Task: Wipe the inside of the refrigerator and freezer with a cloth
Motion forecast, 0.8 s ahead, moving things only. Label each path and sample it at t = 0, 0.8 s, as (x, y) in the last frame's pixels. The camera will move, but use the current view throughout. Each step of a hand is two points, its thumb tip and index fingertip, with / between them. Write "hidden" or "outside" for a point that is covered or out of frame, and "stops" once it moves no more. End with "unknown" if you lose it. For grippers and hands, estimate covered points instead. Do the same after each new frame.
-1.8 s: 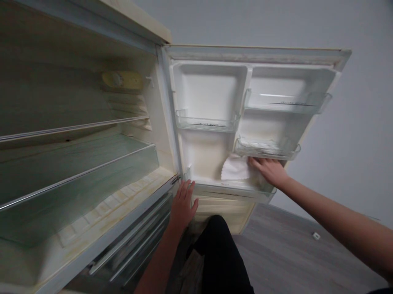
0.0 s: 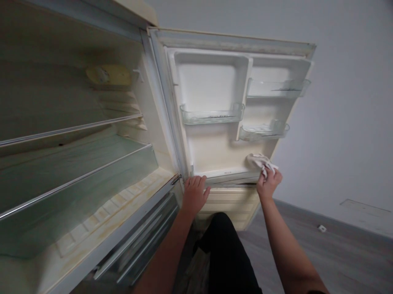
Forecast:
white cleaning cloth: (263, 163) (242, 187)
right hand: (262, 174)/(263, 169) (245, 184)/(241, 180)

